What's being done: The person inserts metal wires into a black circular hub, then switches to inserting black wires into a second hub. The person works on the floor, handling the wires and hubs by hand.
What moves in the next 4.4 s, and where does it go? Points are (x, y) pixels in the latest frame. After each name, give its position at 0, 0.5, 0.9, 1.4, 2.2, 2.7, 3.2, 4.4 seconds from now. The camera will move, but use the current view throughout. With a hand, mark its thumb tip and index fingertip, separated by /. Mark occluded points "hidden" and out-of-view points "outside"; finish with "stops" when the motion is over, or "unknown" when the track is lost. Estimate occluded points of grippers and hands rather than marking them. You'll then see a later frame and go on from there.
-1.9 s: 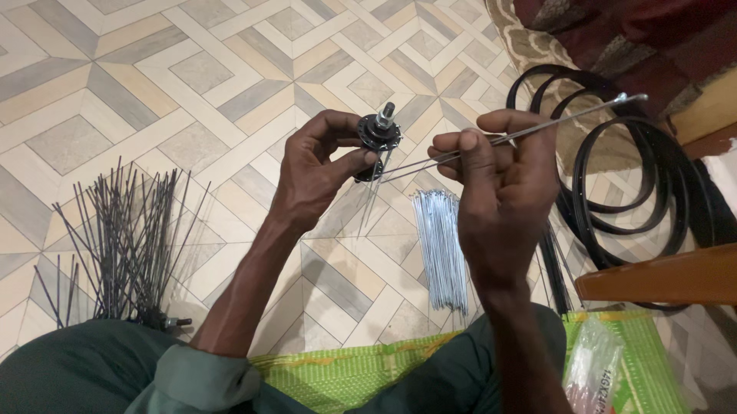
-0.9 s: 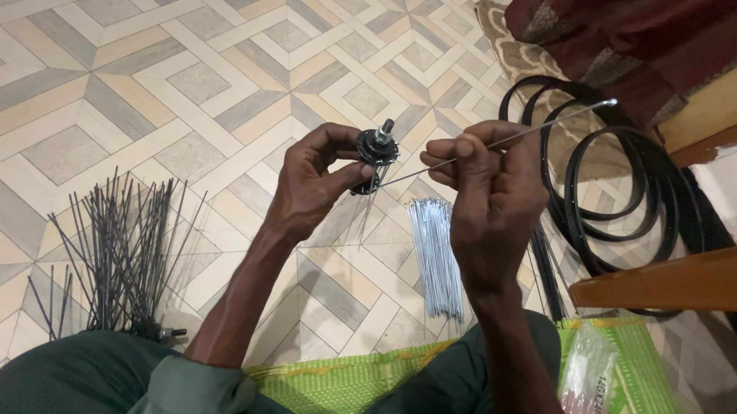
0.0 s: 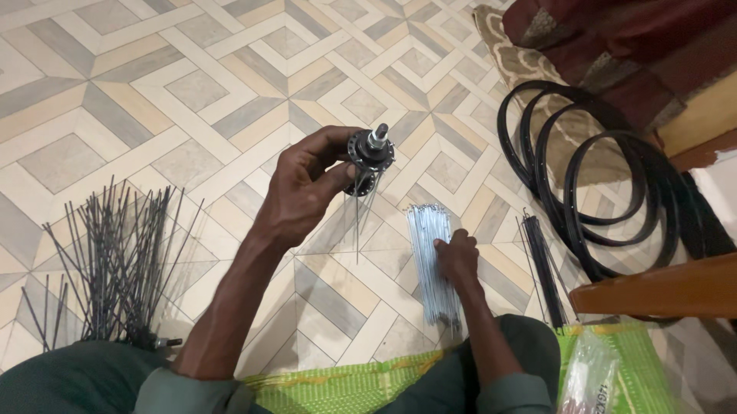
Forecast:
small bunch of silver spokes: hidden hidden hidden (442, 260) (438, 260) (458, 214) (519, 174) (497, 163)
right hand: (435, 240)/(456, 237) (478, 222)/(471, 220) (432, 245)/(442, 245) (433, 250)/(436, 242) (421, 267)/(421, 257) (437, 221)/(435, 205) (483, 173)/(495, 154) (454, 171)/(456, 156)

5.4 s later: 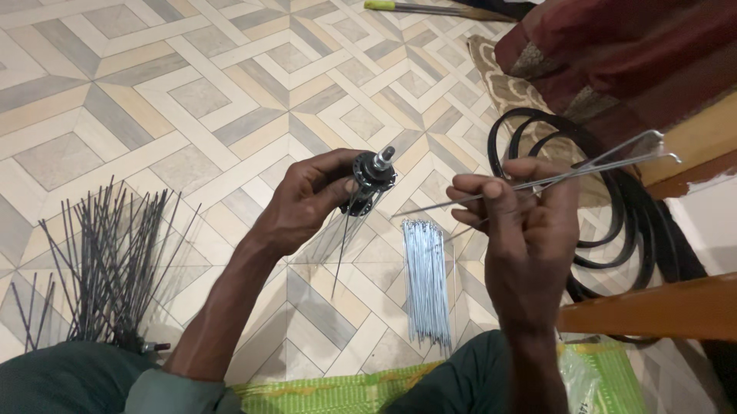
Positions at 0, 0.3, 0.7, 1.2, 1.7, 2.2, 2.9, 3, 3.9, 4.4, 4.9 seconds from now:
black bicycle wheel hub: (371, 176) (371, 178) (371, 181) (374, 185) (376, 189) (391, 206) (355, 184) (359, 180) (331, 178) (338, 174) (335, 170)
small bunch of silver spokes: (536, 183) (511, 190) (495, 185) (505, 185) (429, 226) hidden hidden hidden hidden hidden hidden
bunch of silver spokes: hidden hidden hidden hidden hidden hidden hidden hidden (431, 279) (444, 284) (466, 274)
left hand: (360, 187)/(377, 163) (361, 186)/(377, 165) (359, 188)/(377, 168) (360, 189)/(381, 175) (362, 193)/(382, 175) (375, 214)/(401, 191) (327, 163)/(361, 169) (351, 200)/(360, 182) (330, 198)/(349, 169) (324, 186)/(347, 155) (326, 188)/(347, 160)
right hand: (495, 180)/(507, 167) (475, 182)/(486, 172) (450, 186)/(454, 174) (465, 179)/(472, 169) (422, 239)/(416, 239) (391, 240)/(386, 230) (391, 280)/(383, 268) (391, 283)/(401, 260) (422, 258)/(444, 257) (444, 265)/(445, 271) (474, 246)/(469, 250)

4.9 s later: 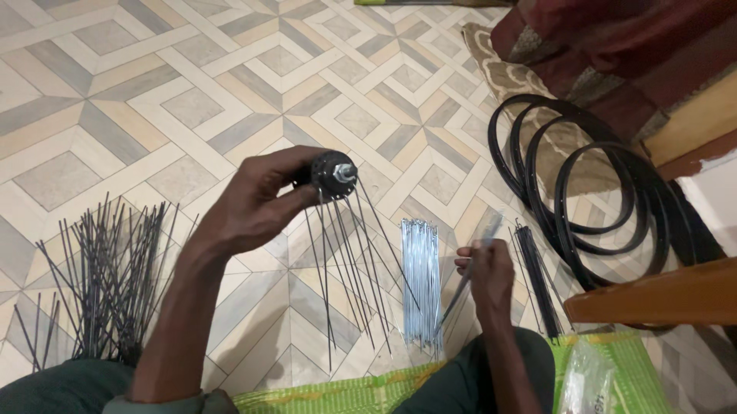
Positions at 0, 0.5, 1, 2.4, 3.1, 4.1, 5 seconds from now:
black bicycle wheel hub: (330, 175) (335, 173) (334, 181) (357, 193) (361, 193) stops
bunch of silver spokes: (472, 271) (435, 279) (426, 272) (476, 178) (557, 150) (563, 144) (547, 163)
left hand: (322, 193)/(342, 164) (332, 190)/(348, 167) (330, 200)/(345, 177) (350, 209)/(370, 188) stops
right hand: (479, 242)/(475, 247) (437, 270)/(437, 261) (420, 270)/(419, 258) (439, 184)/(444, 165) (512, 151)/(522, 128) (509, 157)/(503, 135) (490, 176)/(501, 160)

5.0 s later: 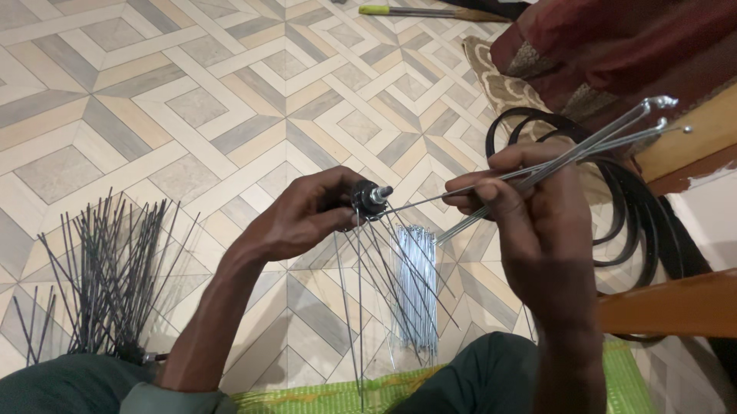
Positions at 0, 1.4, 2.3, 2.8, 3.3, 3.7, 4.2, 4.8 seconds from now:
bunch of silver spokes: (547, 169) (540, 175) (482, 202) (471, 207) (486, 204) (431, 208) (539, 200) hidden
left hand: (356, 214)/(370, 196) (353, 211)/(359, 185) (354, 209)/(358, 181) (357, 211)/(361, 184) (359, 213)/(363, 186) (362, 214)/(368, 188) (361, 214)/(367, 189) (366, 218)/(374, 197)
right hand: (492, 180)/(503, 166) (502, 178)/(509, 159) (445, 204)/(453, 192) (432, 208)/(438, 199) (449, 201)/(455, 192) (405, 230)/(414, 229) (500, 184)/(511, 180) (411, 219)/(421, 198)

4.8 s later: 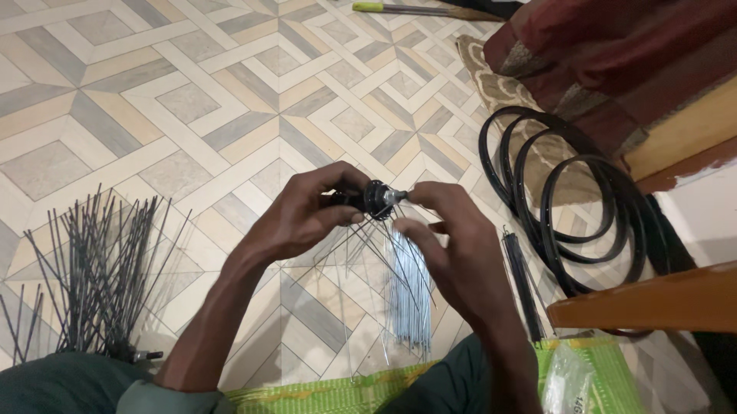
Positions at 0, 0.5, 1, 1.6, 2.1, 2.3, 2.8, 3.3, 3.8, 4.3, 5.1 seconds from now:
black bicycle wheel hub: (373, 200) (333, 169) (333, 171) (336, 168) (353, 179) (358, 181) (361, 185) (357, 197) (350, 195) (351, 180) (359, 188)
single silver spoke: hidden hidden hidden (441, 311) (536, 226) (476, 223) (466, 225) hidden hidden hidden hidden
single silver spoke: hidden hidden hidden hidden hidden hidden hidden hidden hidden (568, 212) (468, 221)
left hand: (363, 216)/(371, 196) (321, 182)/(309, 165) (315, 181)/(304, 170) (318, 179)/(306, 163) (336, 188)/(323, 175) (342, 191)/(330, 177) (345, 195)/(335, 180) (338, 204)/(328, 190) (335, 201)/(322, 189) (333, 192)/(320, 176) (341, 194)/(331, 185)
right hand: (408, 218)/(418, 197) (370, 295)/(376, 283) (353, 313)/(361, 287) (437, 284)/(431, 268) (511, 220)/(517, 207) (445, 217)/(460, 207) (431, 216)/(443, 209) (406, 241)/(401, 241) (366, 297)/(373, 282) (529, 201)/(535, 194) (431, 218)/(448, 206)

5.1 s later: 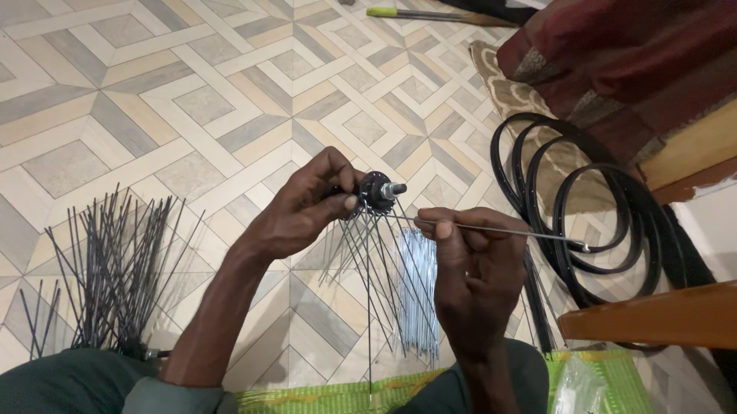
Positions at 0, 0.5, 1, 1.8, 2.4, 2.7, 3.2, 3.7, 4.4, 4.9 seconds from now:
black bicycle wheel hub: (373, 193) (372, 192) (375, 198) (375, 220) (371, 276) (371, 311) (333, 236) (318, 201) (324, 222) (323, 225)
small bundle of silver spokes: hidden hidden hidden hidden hidden hidden hidden (423, 291) (404, 296) (464, 247)
left hand: (355, 198)/(345, 189) (356, 202)/(344, 189) (360, 206)/(346, 193) (357, 222)/(383, 205) (343, 170)/(397, 151) (425, 249)/(417, 266) (328, 170)/(330, 178) (274, 152)/(284, 164) (297, 152)/(297, 162) (302, 151)/(303, 161)
right hand: (447, 225)/(464, 213) (454, 224)/(468, 215) (398, 240)/(430, 193) (378, 302)/(320, 287) (398, 222)/(407, 219) (411, 203)/(416, 190) (420, 269)/(449, 272) (422, 270)/(427, 279) (396, 293)/(395, 281) (436, 246)/(437, 227)

